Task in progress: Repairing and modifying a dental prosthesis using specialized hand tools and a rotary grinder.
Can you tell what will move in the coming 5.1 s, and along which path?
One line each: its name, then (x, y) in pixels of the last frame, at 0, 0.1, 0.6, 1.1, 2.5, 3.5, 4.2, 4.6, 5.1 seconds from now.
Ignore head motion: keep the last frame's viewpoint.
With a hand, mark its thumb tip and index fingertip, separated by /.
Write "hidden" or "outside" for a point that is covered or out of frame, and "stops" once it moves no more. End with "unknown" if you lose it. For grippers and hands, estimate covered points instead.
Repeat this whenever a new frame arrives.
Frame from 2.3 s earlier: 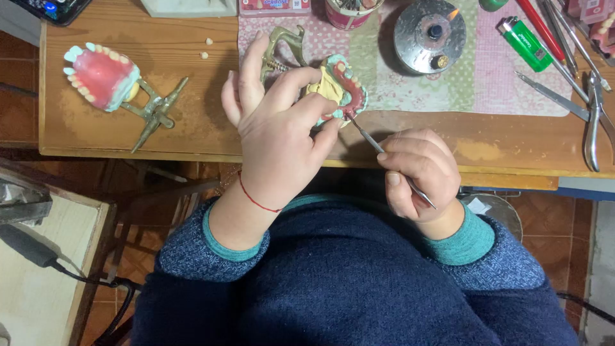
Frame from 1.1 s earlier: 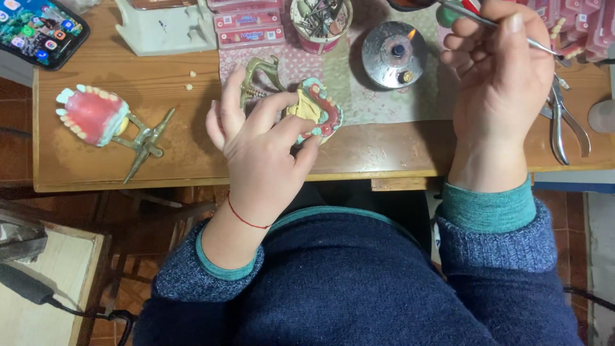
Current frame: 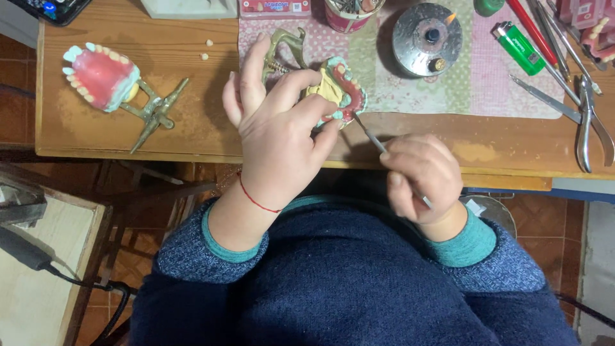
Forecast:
metal wax carving tool: (390, 159) (386, 163) (376, 169) (377, 169) (377, 168) (383, 168) (391, 165) stops
right hand: (396, 161)/(392, 151) (387, 166)/(385, 158) (367, 173)/(370, 166) (366, 183)/(374, 165) (370, 182)/(373, 167) (378, 172)/(379, 166) (385, 175)/(386, 164) (391, 177)/(390, 166) (385, 180)/(385, 167)

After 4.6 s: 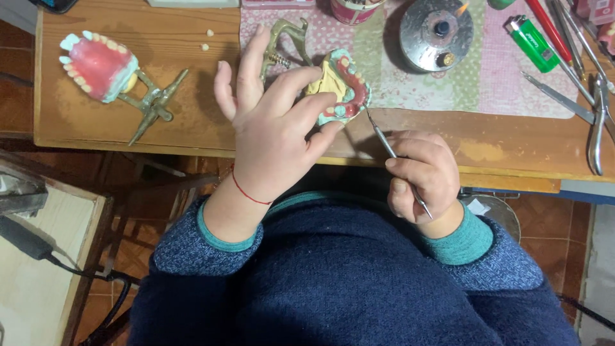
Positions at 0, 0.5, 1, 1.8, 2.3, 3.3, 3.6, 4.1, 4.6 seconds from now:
metal wax carving tool: (397, 161) (392, 162) (382, 165) (384, 160) (381, 162) (401, 152) (479, 129) (494, 86) (489, 86)
left hand: (336, 120)/(328, 113) (328, 116)/(329, 112) (333, 113)/(330, 111) (323, 114)/(320, 119) (326, 117)/(321, 121) (323, 119)/(321, 118) (335, 120)/(334, 113) (338, 121)/(333, 119) (338, 117)/(336, 123)
right hand: (393, 172)/(392, 161) (387, 176)/(387, 162) (378, 175)/(377, 160) (379, 171)/(380, 157) (378, 169)/(376, 158) (400, 174)/(393, 154) (488, 152)/(475, 125) (496, 96)/(501, 93) (494, 113)/(501, 94)

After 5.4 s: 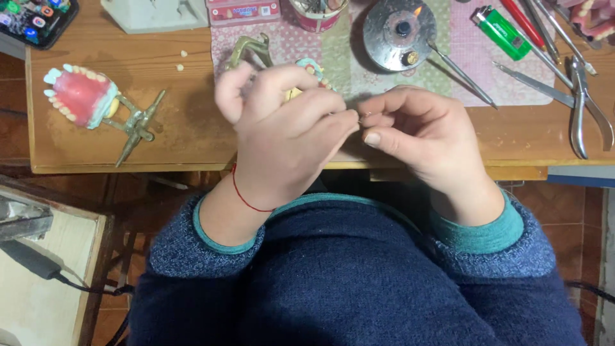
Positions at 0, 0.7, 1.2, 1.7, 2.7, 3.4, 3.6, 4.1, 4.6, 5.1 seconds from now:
steel pliers: (580, 92) (580, 92) (580, 92) (580, 92) (580, 92) (580, 92) (587, 99) (549, 97) (417, 123) (418, 116)
small wire clasp: hidden hidden hidden hidden hidden hidden (373, 69) (402, 90) (402, 87) hidden
left hand: (347, 118)/(352, 116) (358, 116)/(376, 114) (342, 96)/(353, 93) (253, 80)/(258, 76) (333, 54)/(333, 47) (380, 55)/(373, 52) (382, 64)/(372, 65) (387, 85)/(385, 86) (381, 104)/(386, 101) (397, 108)/(390, 102)
right hand: (371, 133)/(367, 109) (395, 112)/(389, 115) (577, 174)/(570, 175) (553, 252)/(556, 259) (538, 246)/(547, 254) (578, 135)/(598, 132) (573, 132)/(582, 138) (515, 137)/(495, 139) (426, 162)/(390, 137) (425, 151)/(401, 141)

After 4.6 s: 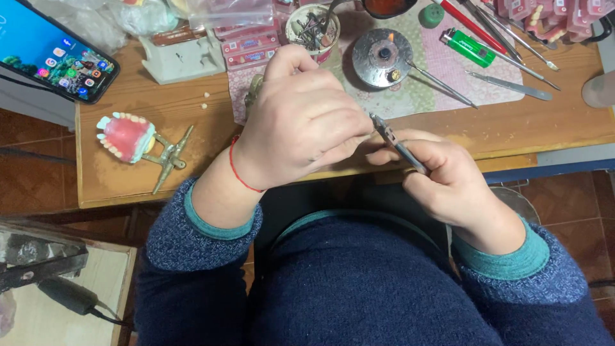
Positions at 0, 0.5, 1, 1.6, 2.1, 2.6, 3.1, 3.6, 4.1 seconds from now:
steel pliers: (396, 144) (397, 138) (391, 142) (389, 145) (388, 143) (379, 136) (403, 139) (534, 77) (528, 70)
small wire clasp: (370, 117) hidden hidden hidden hidden (360, 123) (363, 126) (346, 128) (349, 151)
left hand: (356, 133)/(358, 130) (372, 134)/(364, 131) (365, 132)/(358, 130) (363, 134)/(356, 131) (362, 133)/(357, 132) (360, 132)/(356, 129) (357, 130)/(353, 129) (343, 138)/(335, 138) (338, 164)/(335, 159)
right hand: (412, 178)/(375, 159) (411, 168)/(388, 162) (407, 173)/(383, 163) (407, 174)/(376, 161) (403, 172)/(381, 165) (396, 160)/(390, 154) (416, 169)/(397, 143) (535, 106)/(552, 108) (364, 145)/(364, 139)

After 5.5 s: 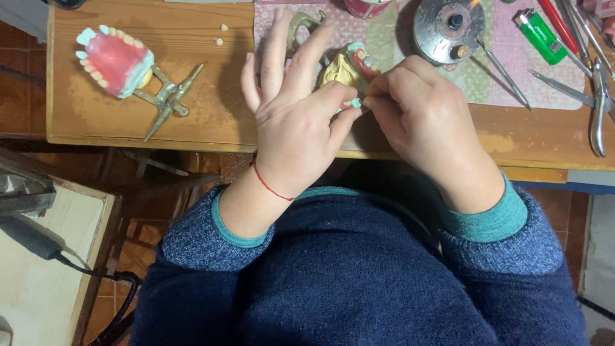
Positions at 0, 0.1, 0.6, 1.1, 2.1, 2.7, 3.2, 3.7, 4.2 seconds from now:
metal wax carving tool: (504, 74) (504, 74) (504, 74) (504, 74) (504, 74) (504, 74) (504, 74) (499, 83) (543, 74)
right hand: (368, 98)/(377, 97) (378, 95)/(388, 95) (372, 116)/(372, 99) (369, 115)/(367, 100) (370, 122)/(379, 118) (371, 120)/(375, 94) (362, 121)/(366, 105) (508, 81)/(548, 68) (527, 95)/(541, 72)

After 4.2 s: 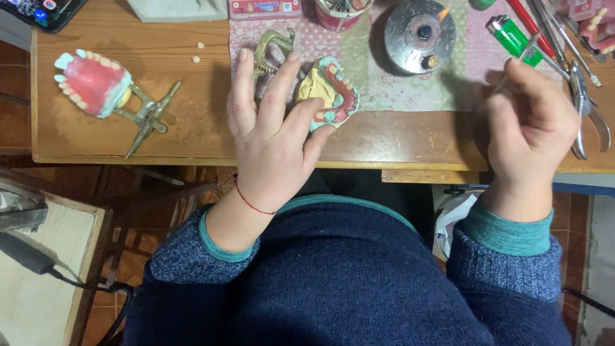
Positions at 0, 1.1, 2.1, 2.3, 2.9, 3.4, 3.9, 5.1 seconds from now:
metal wax carving tool: (509, 72) (525, 54) (430, 116) (403, 144) (378, 155) (376, 166) (377, 166) (373, 163)
right hand: (492, 93)/(501, 72) (548, 44)/(511, 40) (466, 115)/(437, 116) (417, 149)/(402, 144) (380, 162)/(377, 149) (374, 172)/(372, 160) (373, 172)/(371, 162) (369, 168)/(368, 158)

